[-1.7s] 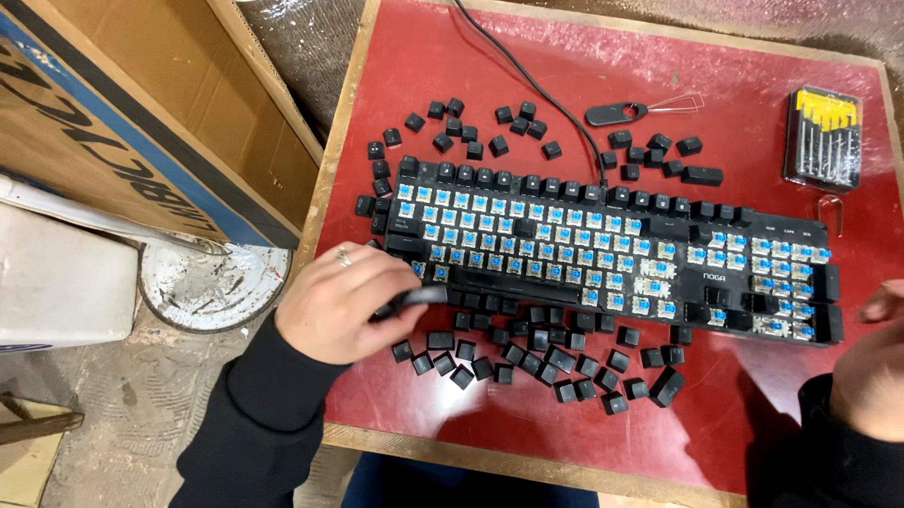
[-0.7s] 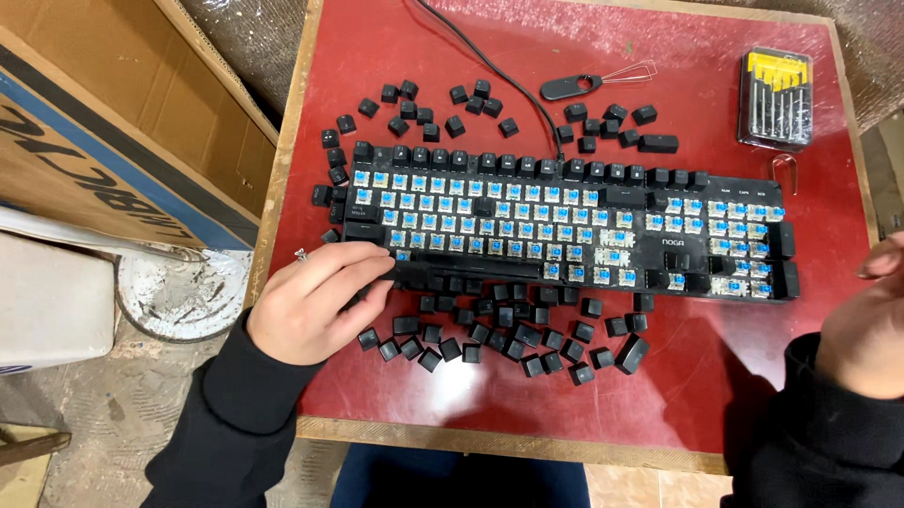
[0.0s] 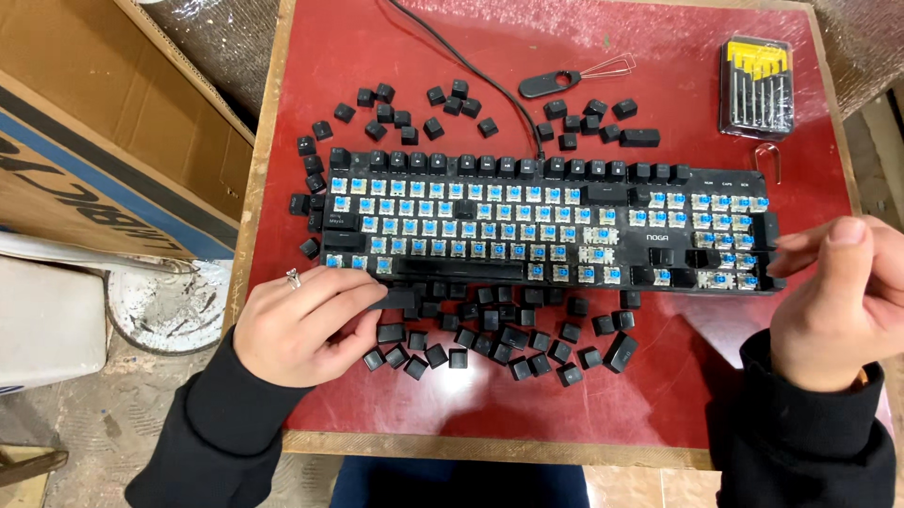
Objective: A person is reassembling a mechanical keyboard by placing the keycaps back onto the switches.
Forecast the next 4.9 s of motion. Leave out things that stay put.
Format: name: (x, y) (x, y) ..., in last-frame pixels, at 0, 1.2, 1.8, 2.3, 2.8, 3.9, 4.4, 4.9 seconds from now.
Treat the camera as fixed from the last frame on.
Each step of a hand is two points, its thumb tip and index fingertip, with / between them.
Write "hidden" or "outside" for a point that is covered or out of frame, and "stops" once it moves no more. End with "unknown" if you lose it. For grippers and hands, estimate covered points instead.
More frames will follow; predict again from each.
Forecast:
long black keycap: (394, 298) (392, 295) (372, 295) (379, 309) (368, 314) (357, 332) stops
left hand: (370, 300)/(380, 291) (368, 297)/(377, 294) (348, 298)/(354, 296) (355, 309)/(366, 305) (354, 314)/(367, 304) (341, 281)/(360, 278) (371, 287)/(381, 279) (356, 296)/(375, 275)
right hand: (851, 221)/(793, 251) (788, 215)/(740, 254) (750, 229)/(722, 266) (723, 233)/(700, 266) (721, 231)/(699, 265) (707, 229)/(692, 266) stops

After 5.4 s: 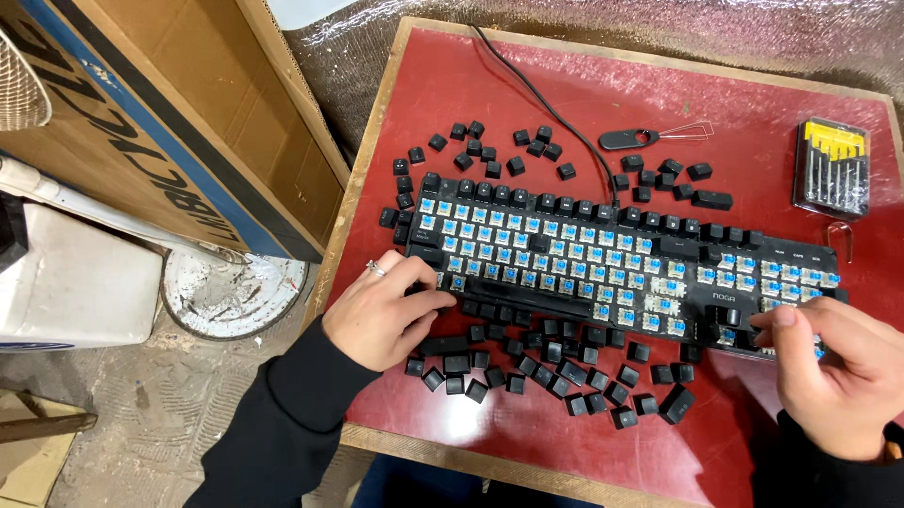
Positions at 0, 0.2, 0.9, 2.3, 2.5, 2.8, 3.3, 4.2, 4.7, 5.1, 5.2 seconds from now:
left hand: (431, 307)/(448, 298) (444, 314)/(440, 295) (426, 311)/(443, 302) (435, 192)/(432, 180) (439, 209)/(440, 194) (429, 216)/(432, 200) (431, 210)/(440, 201) (426, 206)/(436, 198) (441, 194)/(445, 194) (478, 247)/(481, 242) (469, 241)/(476, 236)
right hand: (784, 298)/(760, 334) (783, 297)/(760, 334) (731, 310)/(737, 345) (752, 307)/(746, 336) (737, 313)/(735, 344) (712, 325)/(714, 343) (696, 316)/(710, 351) (696, 311)/(707, 343) (696, 309)/(716, 346) stops

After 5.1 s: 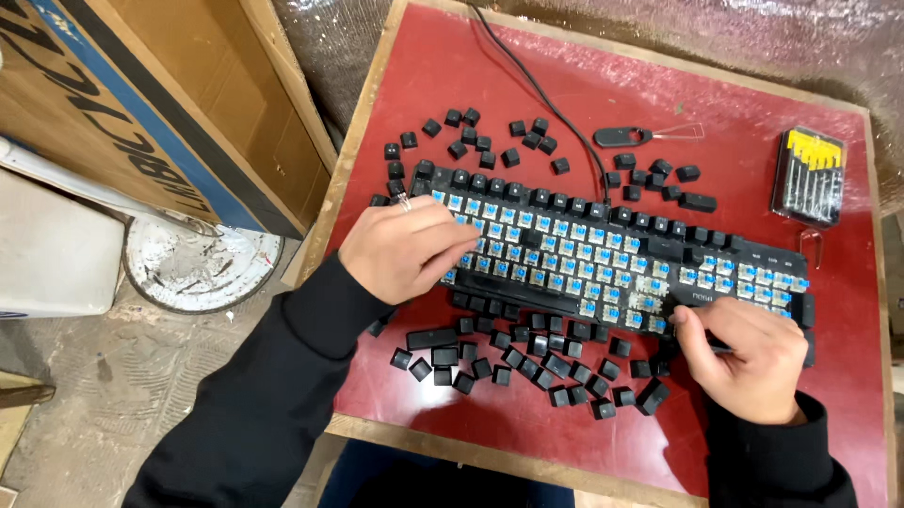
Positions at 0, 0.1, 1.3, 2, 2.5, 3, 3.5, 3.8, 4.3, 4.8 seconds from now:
left hand: (472, 239)/(475, 233) (463, 233)/(470, 227) (348, 282)/(360, 270) (367, 299)/(379, 287) (375, 290)/(379, 263) (401, 306)/(403, 256) (401, 301)/(403, 258) (418, 317)/(429, 265) (414, 308)/(423, 261) (399, 298)/(399, 254)
right hand: (682, 308)/(697, 346) (682, 307)/(696, 342) (664, 306)/(678, 342) (646, 314)/(660, 345) (632, 323)/(640, 337) (607, 344)/(611, 309) (610, 350)/(607, 326) (609, 346)/(606, 324) (619, 345)/(613, 317) (733, 185)/(726, 172)

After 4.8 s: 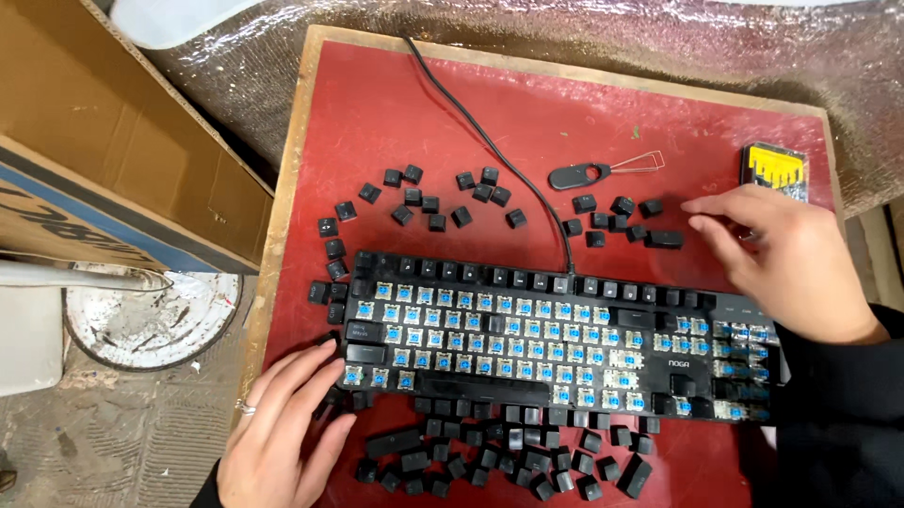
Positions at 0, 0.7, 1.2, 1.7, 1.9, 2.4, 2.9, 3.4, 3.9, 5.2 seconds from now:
small black keycap: (621, 206) (621, 206) (625, 207) (628, 210) (639, 242) (601, 337) (632, 345) (606, 364) (590, 377) hidden
left hand: (351, 413)/(345, 362) (353, 415)/(348, 370) (335, 406)/(336, 370) (331, 427)/(337, 406) outside outside (573, 496)/(556, 496) (512, 404)/(503, 408) (520, 408)/(514, 408) (523, 401)/(542, 389)
right hand: (700, 229)/(691, 214) (670, 230)/(668, 208) (644, 215)/(628, 194) (638, 217)/(626, 192) (641, 245)/(639, 222) (607, 335)/(604, 324) (631, 345)/(632, 337) (607, 364)/(619, 368) (588, 388)/(598, 381) (583, 441)/(584, 420)

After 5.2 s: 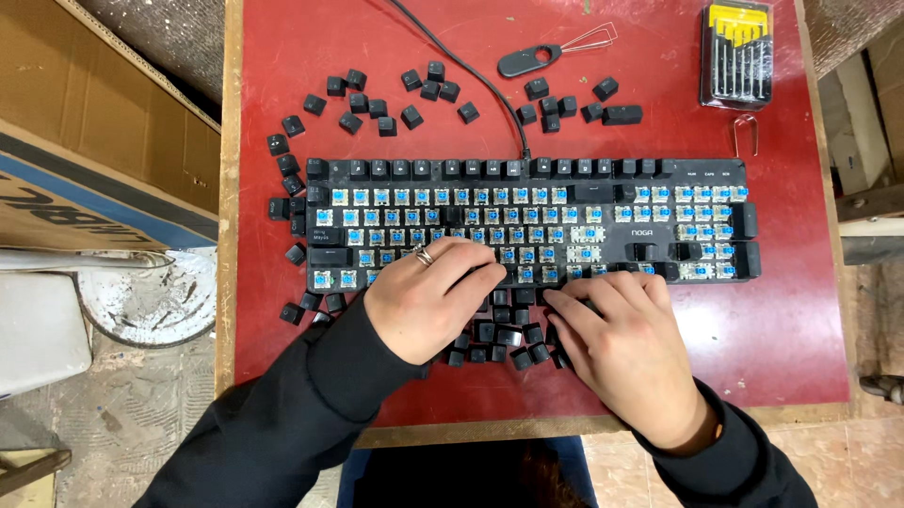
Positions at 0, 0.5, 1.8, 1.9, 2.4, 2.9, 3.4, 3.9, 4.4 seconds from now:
small black keycap: (538, 353) (538, 353) (532, 353) (533, 353) (643, 281) (655, 273) stops
right hand: (549, 312)/(548, 293) (600, 317)/(586, 305) (532, 368)/(522, 358) (534, 368)/(527, 358) (658, 305)/(644, 280) (660, 283)/(663, 262) (650, 286)/(663, 268) (658, 285)/(659, 279) (656, 287)/(659, 289)

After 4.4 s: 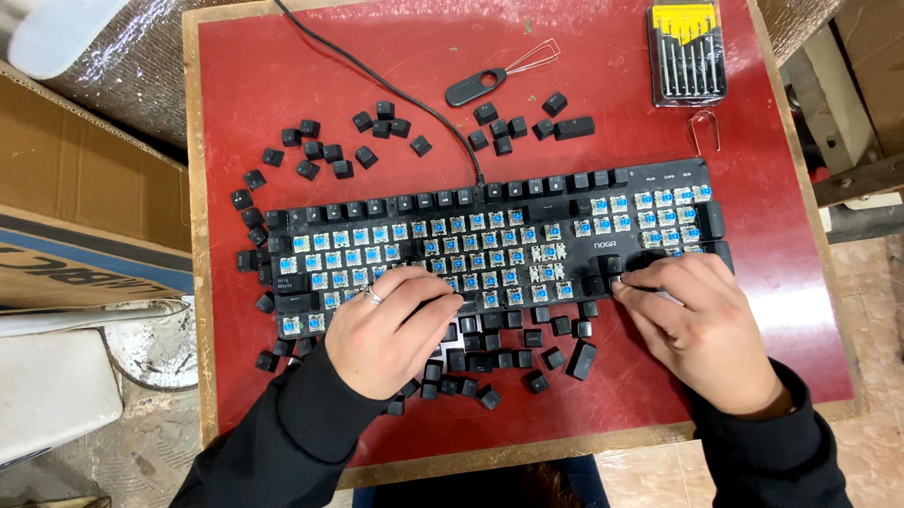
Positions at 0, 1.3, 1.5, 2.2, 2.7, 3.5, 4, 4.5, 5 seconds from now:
right hand: (620, 297)/(623, 300) (621, 288)/(617, 287) (620, 288)/(617, 289) (649, 299)/(650, 308) (569, 408)/(571, 409) (477, 410)/(495, 396) (481, 409)/(483, 394) (477, 404)/(481, 394) (480, 406)/(482, 402)

